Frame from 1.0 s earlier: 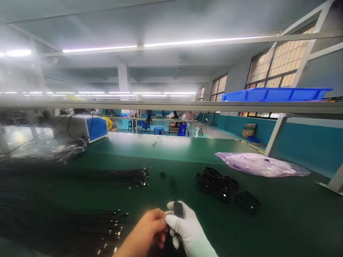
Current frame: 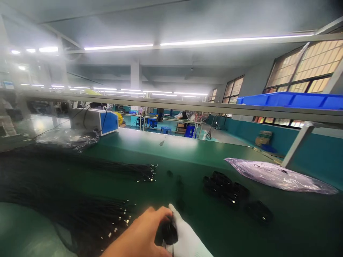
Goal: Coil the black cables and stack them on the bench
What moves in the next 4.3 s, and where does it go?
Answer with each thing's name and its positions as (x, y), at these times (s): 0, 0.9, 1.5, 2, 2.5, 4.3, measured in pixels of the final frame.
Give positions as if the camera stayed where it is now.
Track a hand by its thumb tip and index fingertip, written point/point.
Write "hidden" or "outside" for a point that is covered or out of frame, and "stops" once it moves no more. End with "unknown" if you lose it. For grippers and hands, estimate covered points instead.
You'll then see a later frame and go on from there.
black cable: (169, 231) (179, 229) (167, 228) (165, 221) (163, 231) hidden
left hand: outside/(173, 221) (165, 229)/(179, 209) (158, 216)/(167, 213) (162, 204)/(160, 205) (161, 221)/(160, 228) (98, 182)/(100, 181)

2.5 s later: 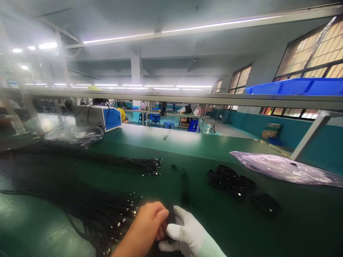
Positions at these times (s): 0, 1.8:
left hand: (167, 213)/(166, 220) (105, 176)/(107, 176)
right hand: (169, 230)/(163, 215) (182, 197)/(182, 185)

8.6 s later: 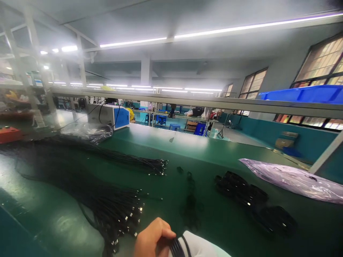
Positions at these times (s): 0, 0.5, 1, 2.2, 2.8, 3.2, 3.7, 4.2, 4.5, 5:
black cable: (178, 247) (185, 243) (179, 236) (178, 234) (217, 209) (200, 209) (200, 220) (182, 228) (183, 222) (194, 225)
left hand: (164, 244)/(173, 241) (177, 236)/(189, 240) (170, 227)/(182, 233) (174, 225)/(171, 223) (182, 219)/(186, 220) (189, 209)/(182, 214) unknown

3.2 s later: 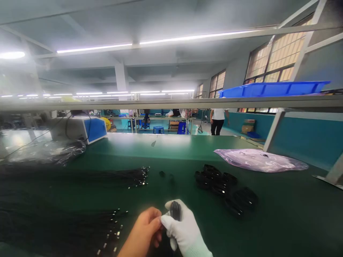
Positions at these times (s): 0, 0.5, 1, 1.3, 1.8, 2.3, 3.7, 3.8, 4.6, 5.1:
black cable: (175, 214) (172, 228) (157, 242) (160, 234) (165, 237) (155, 241) (149, 237) (149, 235) hidden hidden
right hand: (162, 215)/(166, 207) (160, 252)/(160, 237) unknown

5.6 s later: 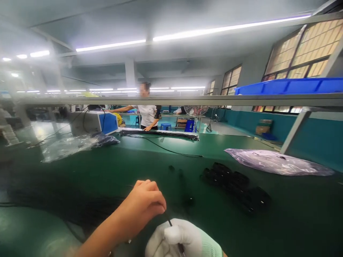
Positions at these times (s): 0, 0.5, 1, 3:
black cable: (175, 236) (206, 211) (177, 231) (177, 223)
left hand: (162, 205)/(165, 214) (153, 213)/(157, 218) (167, 220)/(164, 224) (159, 208)/(161, 219)
right hand: (167, 234)/(149, 255) (201, 192)/(188, 200) (176, 226)/(159, 235) (185, 214)/(168, 211)

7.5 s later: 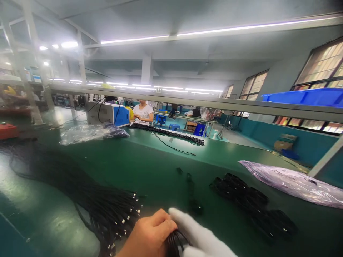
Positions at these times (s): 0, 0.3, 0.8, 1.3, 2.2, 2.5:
black cable: (176, 243) (172, 241) (171, 243) (173, 235) (218, 214) (218, 215)
left hand: (161, 234)/(177, 236) (160, 231)/(175, 236) (164, 227)/(167, 224) outside (169, 209)/(173, 212) (174, 213)/(179, 217)
right hand: (180, 253)/(172, 216) outside/(162, 234) (165, 246)/(155, 243) (170, 227)/(166, 236) (212, 203)/(204, 199) (214, 202)/(207, 199)

